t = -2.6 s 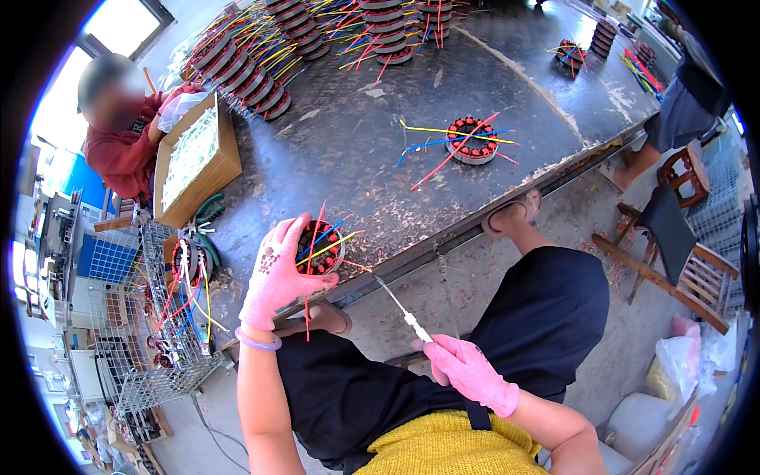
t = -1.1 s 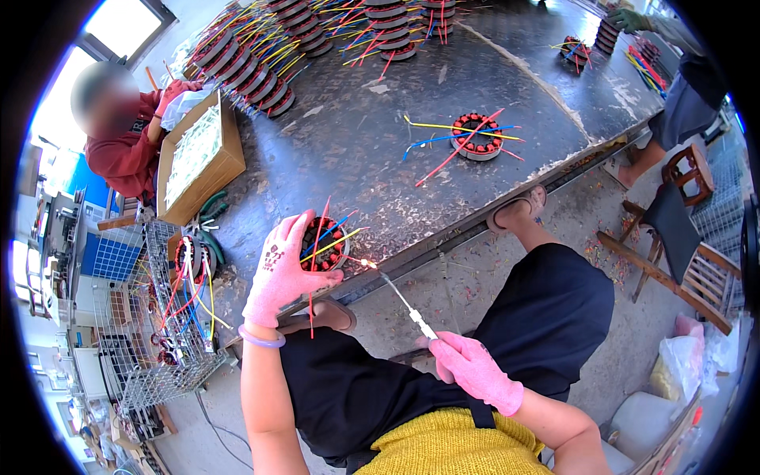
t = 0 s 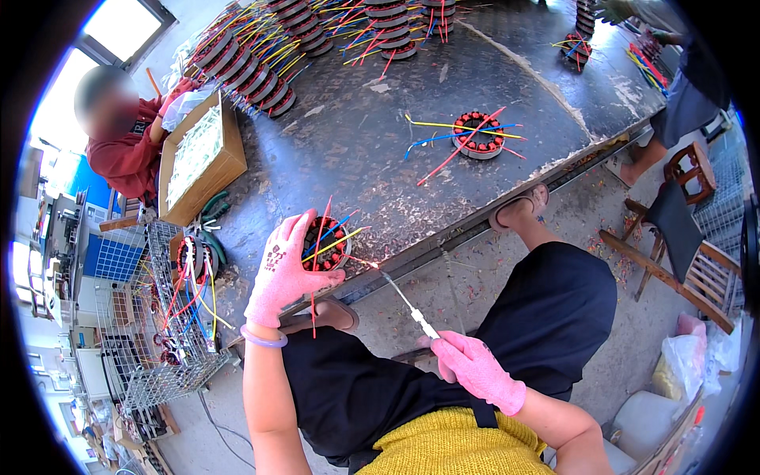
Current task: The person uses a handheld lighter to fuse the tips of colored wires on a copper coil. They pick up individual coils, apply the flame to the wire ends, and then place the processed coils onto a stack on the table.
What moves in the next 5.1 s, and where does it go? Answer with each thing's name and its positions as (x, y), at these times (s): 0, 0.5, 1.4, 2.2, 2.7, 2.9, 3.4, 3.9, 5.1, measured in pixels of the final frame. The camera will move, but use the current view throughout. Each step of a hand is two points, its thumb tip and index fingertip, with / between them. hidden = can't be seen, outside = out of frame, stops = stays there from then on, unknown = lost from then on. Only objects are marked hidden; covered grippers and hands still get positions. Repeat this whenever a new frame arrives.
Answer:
left hand: (340, 276)/(312, 213) (340, 276)/(311, 213) (340, 275)/(312, 212) (335, 287)/(328, 218) unknown

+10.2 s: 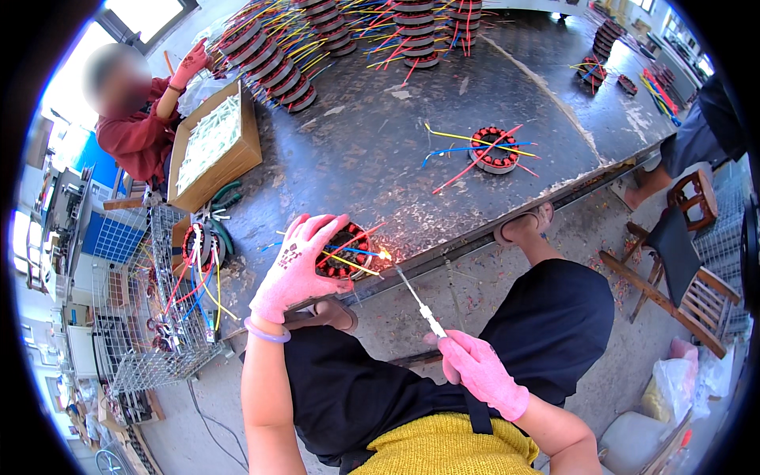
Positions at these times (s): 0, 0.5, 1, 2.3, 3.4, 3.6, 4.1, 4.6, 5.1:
copper coil with colored wires: (344, 252) (343, 252) (343, 251) hidden (345, 251) (345, 251) (343, 252) (343, 253) (331, 232)

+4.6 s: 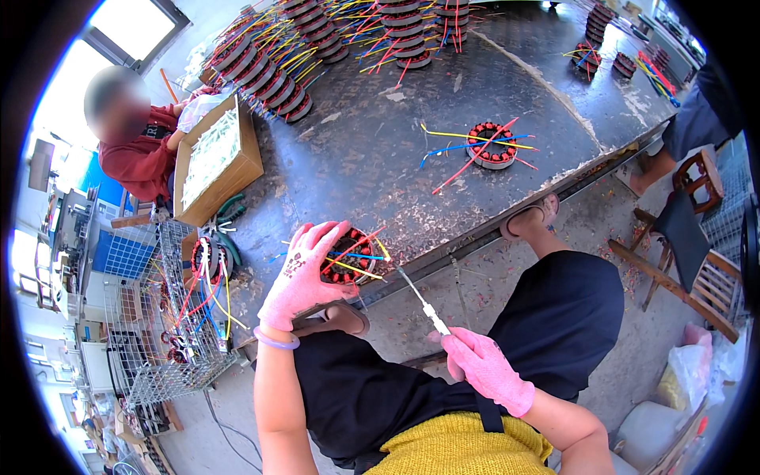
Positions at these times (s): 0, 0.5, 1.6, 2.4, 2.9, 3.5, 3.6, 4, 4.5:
copper coil with colored wires: (348, 258) (333, 238) hidden (331, 243) (339, 274) (342, 261) stops
handheld torch lighter: (435, 318) (441, 322) (436, 318) (444, 316) (488, 294) (450, 311) (447, 313) stops
left hand: (351, 292)/(347, 226) (345, 265)/(321, 202) unknown
right hand: (446, 339)/(431, 341) (456, 342)/(434, 344) (450, 341)/(429, 342) (458, 339)/(436, 340) (495, 317)/(488, 333) (464, 336)/(449, 331) (461, 338)/(447, 333) (457, 338)/(442, 337) (457, 338)/(442, 337)

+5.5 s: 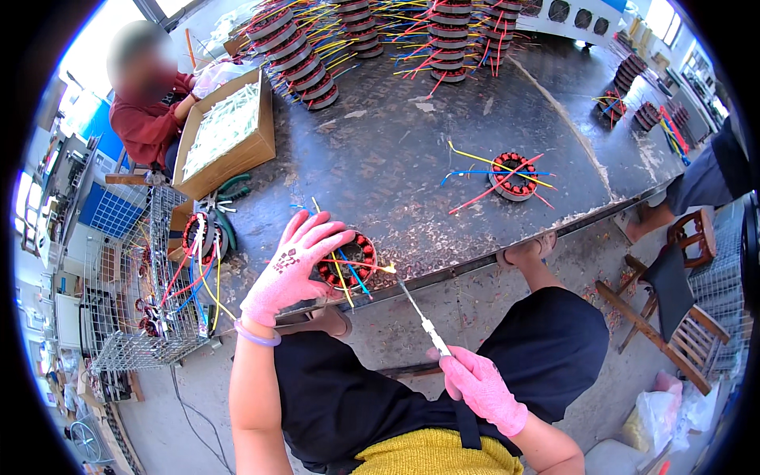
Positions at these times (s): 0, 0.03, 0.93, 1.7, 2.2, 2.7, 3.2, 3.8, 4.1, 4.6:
copper coil with colored wires: (346, 261) (345, 261) (346, 260) (345, 262) (345, 261) (344, 261) (344, 261) (344, 262) (346, 260) (331, 164)
handheld torch lighter: (433, 335) (433, 335) (433, 336) (434, 335) (432, 336) (431, 336) (430, 336) (430, 336) (437, 332) (498, 317)
left hand: (331, 296)/(352, 234) (331, 296)/(352, 234) (332, 295)/(353, 233) (329, 294)/(351, 233) (330, 296)/(352, 233) (329, 297)/(352, 233) (330, 297)/(351, 233) (329, 296)/(351, 234) (334, 294)/(351, 233) (344, 189)/(311, 149)
right hand: (445, 362)/(430, 357) (445, 362)/(431, 357) (443, 361)/(429, 356) (442, 361)/(427, 358) (442, 360)/(426, 357) (440, 360)/(424, 357) (440, 360)/(424, 358) (440, 360)/(424, 357) (448, 359)/(430, 355) (506, 345)/(485, 338)

